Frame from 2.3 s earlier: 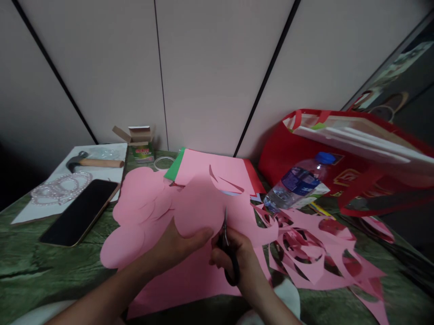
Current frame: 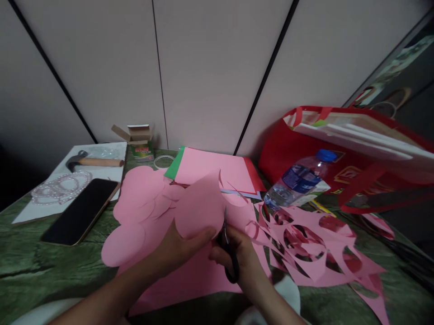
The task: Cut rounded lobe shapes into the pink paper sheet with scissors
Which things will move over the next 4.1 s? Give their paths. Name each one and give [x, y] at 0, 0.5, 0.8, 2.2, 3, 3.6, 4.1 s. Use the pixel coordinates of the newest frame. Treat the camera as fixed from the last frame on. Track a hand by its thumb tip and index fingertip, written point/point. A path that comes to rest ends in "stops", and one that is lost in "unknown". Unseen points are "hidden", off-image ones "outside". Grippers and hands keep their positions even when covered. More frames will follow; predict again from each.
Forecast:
left hand: [213, 226]/[213, 219] [211, 224]/[212, 227] [209, 223]/[211, 223] [214, 224]/[214, 230] [215, 226]/[217, 220] [212, 223]/[213, 218] [212, 221]/[207, 225]

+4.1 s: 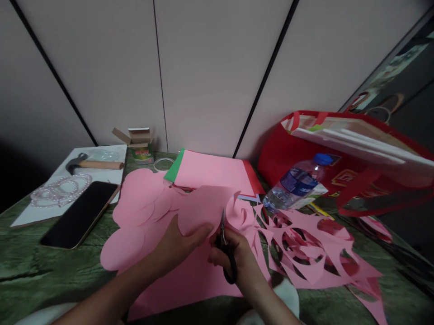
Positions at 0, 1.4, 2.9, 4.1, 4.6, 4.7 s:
black-handled scissors: [223, 238] [225, 236] [310, 291] hidden hidden hidden
rounded pink paper piece: [201, 212] [201, 211] [185, 199] hidden hidden [186, 202]
left hand: [211, 224]/[207, 228] [210, 225]/[212, 223] [187, 199]/[184, 226] unknown
right hand: [205, 252]/[213, 247] [209, 247]/[215, 246] outside/[218, 312] unknown

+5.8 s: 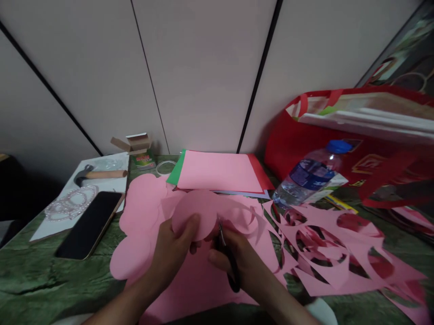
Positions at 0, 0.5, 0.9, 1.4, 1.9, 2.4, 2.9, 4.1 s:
left hand: [200, 216]/[196, 242] [207, 222]/[201, 252] [206, 224]/[201, 248] [206, 224]/[200, 251] [206, 224]/[201, 248] [206, 222]/[200, 246] [204, 221]/[197, 241] [209, 226]/[198, 253]
right hand: [204, 258]/[209, 248] [211, 250]/[205, 249] [208, 252]/[211, 249] stops

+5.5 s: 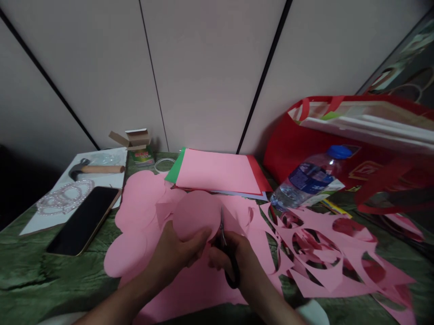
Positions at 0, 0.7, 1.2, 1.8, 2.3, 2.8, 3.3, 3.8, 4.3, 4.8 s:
left hand: [210, 228]/[199, 252] [207, 226]/[195, 253] [203, 220]/[190, 253] [207, 224]/[191, 249] [208, 228]/[193, 250] [206, 226]/[191, 250] [203, 221]/[187, 249] [208, 226]/[191, 249] [205, 225]/[189, 248] [205, 225]/[190, 247]

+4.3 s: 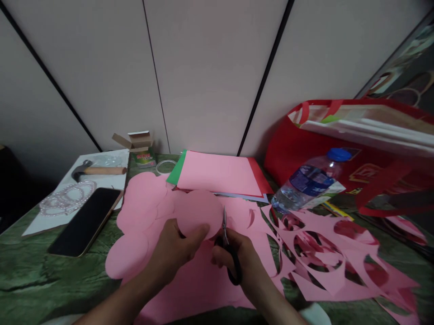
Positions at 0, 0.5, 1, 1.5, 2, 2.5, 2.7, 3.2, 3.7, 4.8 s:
black-handled scissors: [225, 238] [225, 238] [226, 237] [226, 237] [226, 239] [231, 234] [234, 231] [251, 226] [252, 228] [250, 230]
rounded pink paper piece: [199, 215] [199, 216] [199, 214] [200, 209] [201, 211] [202, 210] [200, 208] [213, 223] [217, 223] [207, 219]
left hand: [207, 226]/[191, 249] [207, 226]/[192, 248] [206, 224]/[191, 247] [202, 222]/[189, 247] [204, 223]/[191, 246] [204, 222]/[190, 245] [204, 219]/[190, 240] [211, 234]/[196, 246] [207, 225]/[188, 240] [203, 220]/[199, 234]
right hand: [208, 249]/[212, 244] [211, 250]/[213, 244] [213, 248]/[214, 247] [211, 248]/[216, 249] [212, 249]/[215, 246] [214, 243]/[219, 244] [219, 232]/[221, 233] [232, 224]/[234, 216] [232, 227]/[235, 221] [226, 231]/[231, 226]

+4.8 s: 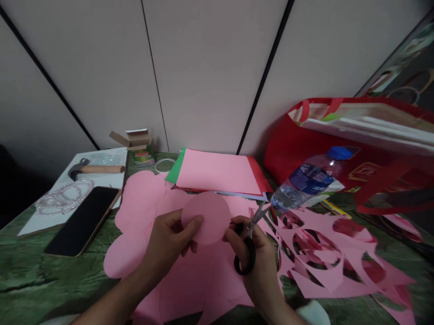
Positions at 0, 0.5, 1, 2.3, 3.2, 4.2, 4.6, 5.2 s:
black-handled scissors: [250, 228] [240, 231] [226, 240] [224, 247] [225, 246] [253, 228] [242, 230] [226, 241]
left hand: [203, 218]/[198, 233] [206, 218]/[205, 249] [204, 216]/[201, 248] [211, 226]/[214, 246] [213, 229]/[216, 247] [214, 231]/[214, 255] [209, 220]/[210, 247] [206, 222]/[201, 249]
right hand: [225, 229]/[231, 224] [218, 236]/[223, 230] [206, 256]/[213, 250] [207, 263]/[205, 237] [207, 262]/[206, 240] [231, 226]/[236, 224] [219, 233]/[225, 234] [206, 255]/[216, 250]

